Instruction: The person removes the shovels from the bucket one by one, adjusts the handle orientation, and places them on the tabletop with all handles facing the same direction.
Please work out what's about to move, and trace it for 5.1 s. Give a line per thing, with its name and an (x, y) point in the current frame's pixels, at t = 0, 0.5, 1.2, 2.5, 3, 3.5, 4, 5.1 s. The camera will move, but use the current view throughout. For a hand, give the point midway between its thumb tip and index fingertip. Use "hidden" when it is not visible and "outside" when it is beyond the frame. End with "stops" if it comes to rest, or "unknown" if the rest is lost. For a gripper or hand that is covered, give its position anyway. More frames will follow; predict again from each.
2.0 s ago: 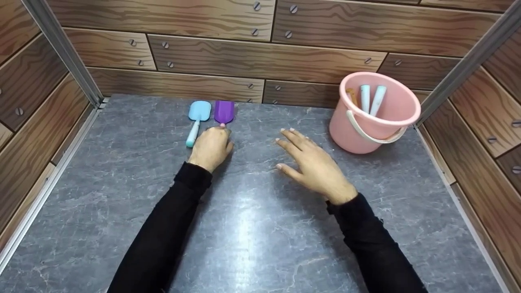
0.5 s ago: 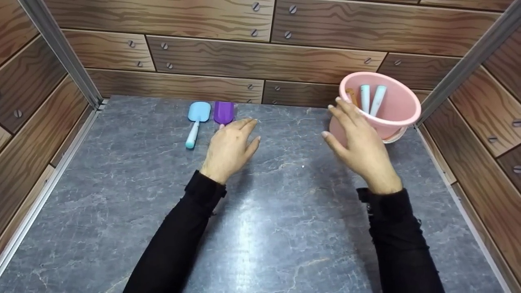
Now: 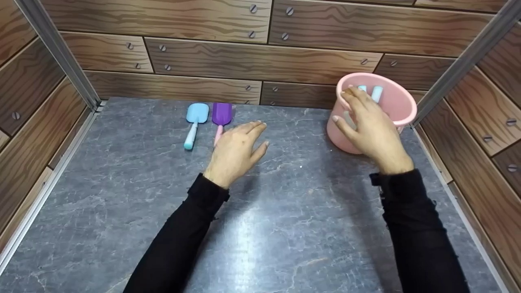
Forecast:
pink plastic bucket: (379, 112) (371, 113) (367, 126) stops
left hand: (274, 138) (279, 141) (280, 141) (298, 153) stops
right hand: (343, 111) (357, 120) (350, 129) (346, 119) (346, 119) (344, 118) stops

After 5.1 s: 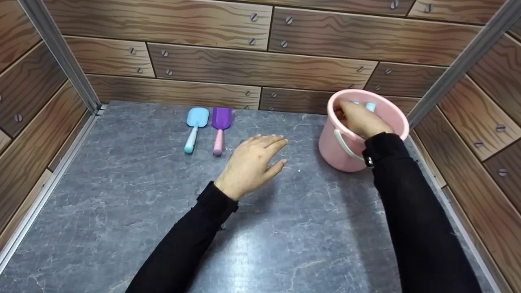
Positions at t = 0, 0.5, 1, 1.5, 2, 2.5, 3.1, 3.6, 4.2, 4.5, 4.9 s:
green shovel with brown handle: hidden (349, 116) (352, 117) (353, 110) (355, 100) (361, 91) (349, 89) (333, 93) (319, 104) (312, 110) (302, 120)
left hand: (294, 155) (293, 154) (293, 154) (291, 153) (291, 152) (289, 151) (288, 149) (287, 147) (286, 145) stops
right hand: (339, 123) (354, 124) (360, 117) (365, 109) (373, 100) (378, 95) (362, 99) (348, 102) (333, 114) (326, 121) (317, 131)

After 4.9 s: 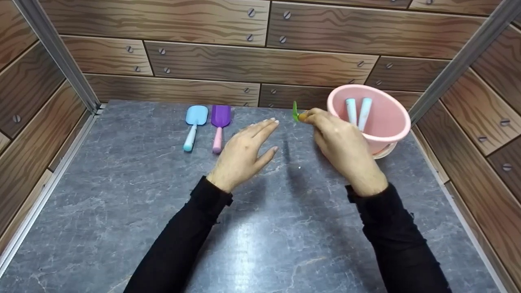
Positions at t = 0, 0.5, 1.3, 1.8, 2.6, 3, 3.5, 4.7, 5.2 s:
green shovel with brown handle: (300, 116) (288, 129) (272, 143) (274, 143) (256, 133) (247, 134) (246, 131) stops
left hand: (285, 140) (287, 142) (286, 149) (283, 149) (265, 139) (260, 137) (258, 143) (255, 154) (256, 155)
right hand: (316, 128) (303, 141) (287, 154) (290, 150) (302, 152) (299, 155) (299, 159) (284, 170) (285, 169)

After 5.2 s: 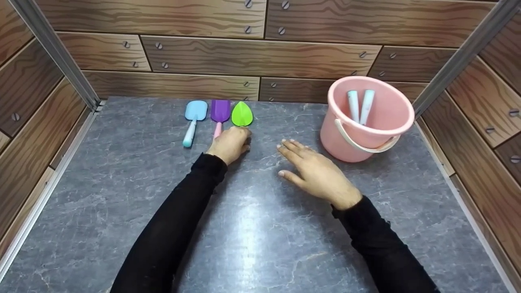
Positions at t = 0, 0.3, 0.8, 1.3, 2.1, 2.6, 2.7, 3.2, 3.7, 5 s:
left hand: (256, 149) (258, 148) (261, 135) (266, 135) (286, 146) (294, 154) (295, 155) (301, 162) stops
right hand: (285, 164) (286, 162) (301, 145) (319, 123) (345, 106) (349, 101) (351, 100) (362, 108) (368, 110) (382, 100)

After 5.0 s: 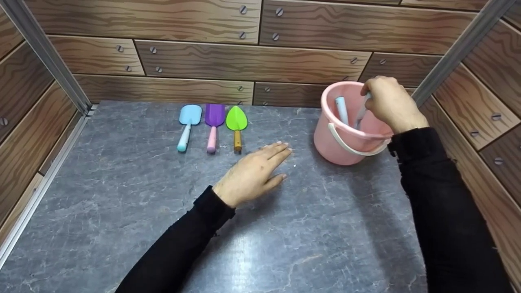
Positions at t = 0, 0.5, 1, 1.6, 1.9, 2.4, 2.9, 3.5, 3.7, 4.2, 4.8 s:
light blue shovel with tapered blade: (361, 112) (364, 105) (364, 97) (361, 82) (359, 76) (340, 77) (321, 86) (301, 104) (297, 109) (285, 121) (278, 137)
right hand: (373, 104) (378, 97) (378, 90) (381, 78) (379, 75) (362, 79) (343, 92) (323, 111) (318, 116) (307, 130) (291, 145)

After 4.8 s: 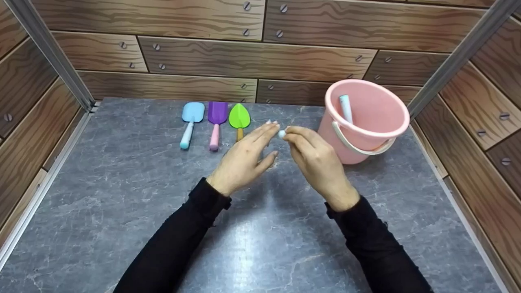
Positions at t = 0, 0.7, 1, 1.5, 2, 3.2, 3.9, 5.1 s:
light blue shovel with tapered blade: (282, 134) (272, 145) (273, 146) (269, 145) (264, 143) (264, 138) (267, 129) (266, 123)
left hand: (285, 144) (283, 150) (284, 151) (279, 151) (276, 147) (275, 155) (279, 151) (279, 150)
right hand: (295, 144) (285, 155) (285, 156) (299, 143) (299, 145) (297, 154) stops

